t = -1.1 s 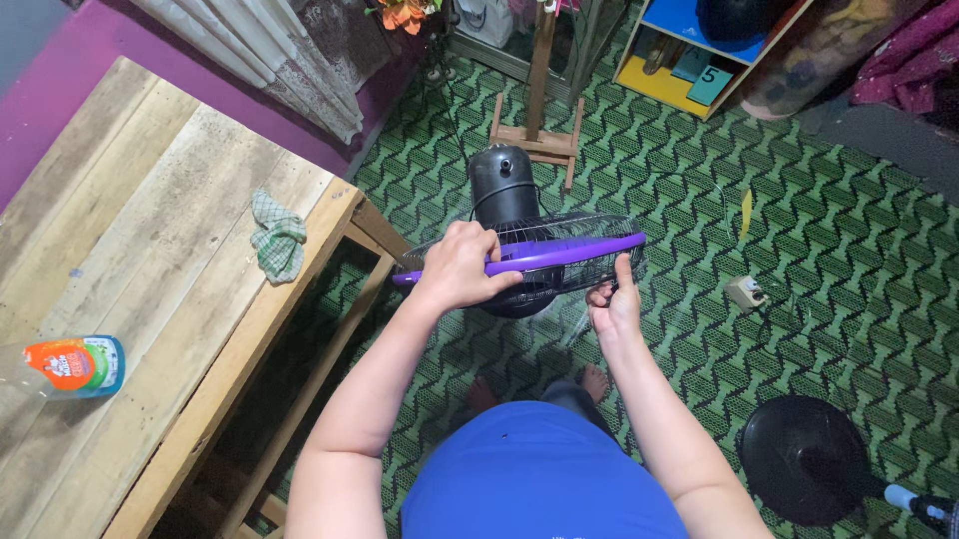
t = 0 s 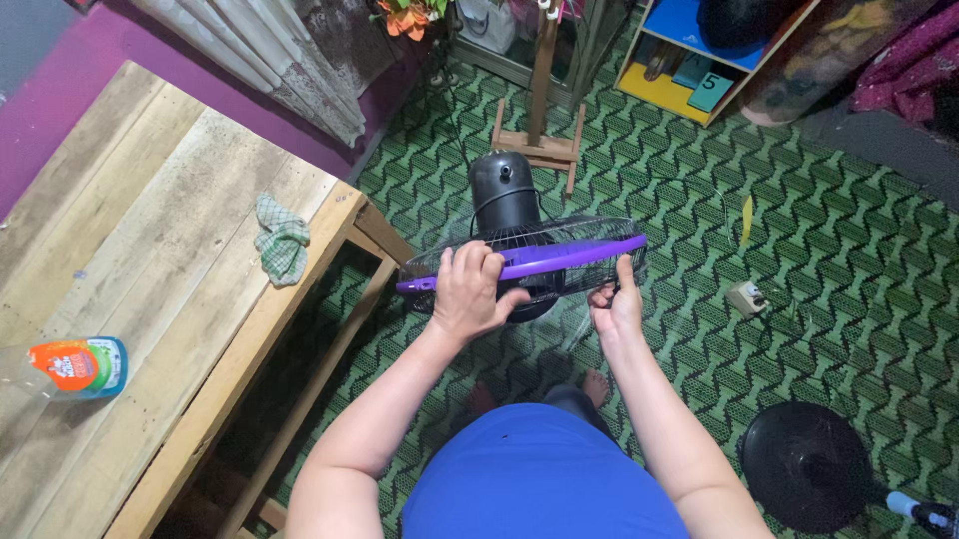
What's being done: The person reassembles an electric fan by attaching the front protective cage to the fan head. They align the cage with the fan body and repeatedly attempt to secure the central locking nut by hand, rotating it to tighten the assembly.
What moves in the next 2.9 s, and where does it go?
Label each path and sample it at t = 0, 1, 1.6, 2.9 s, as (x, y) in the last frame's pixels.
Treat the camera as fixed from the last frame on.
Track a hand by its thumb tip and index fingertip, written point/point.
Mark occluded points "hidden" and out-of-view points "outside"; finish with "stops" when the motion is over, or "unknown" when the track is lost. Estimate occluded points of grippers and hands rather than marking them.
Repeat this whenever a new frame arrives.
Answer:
black electric fan with purple-rimmed cage: (518, 252) (529, 246) (547, 242) (534, 243)
small screwdriver: hidden (593, 290) (651, 281) (648, 241)
left hand: (519, 289)/(498, 257) (590, 275)/(586, 245) (587, 286)/(584, 240) (594, 279)/(589, 234)
right hand: (627, 257)/(617, 267) (612, 255)/(612, 268) (635, 278)/(645, 273) (620, 265)/(634, 219)

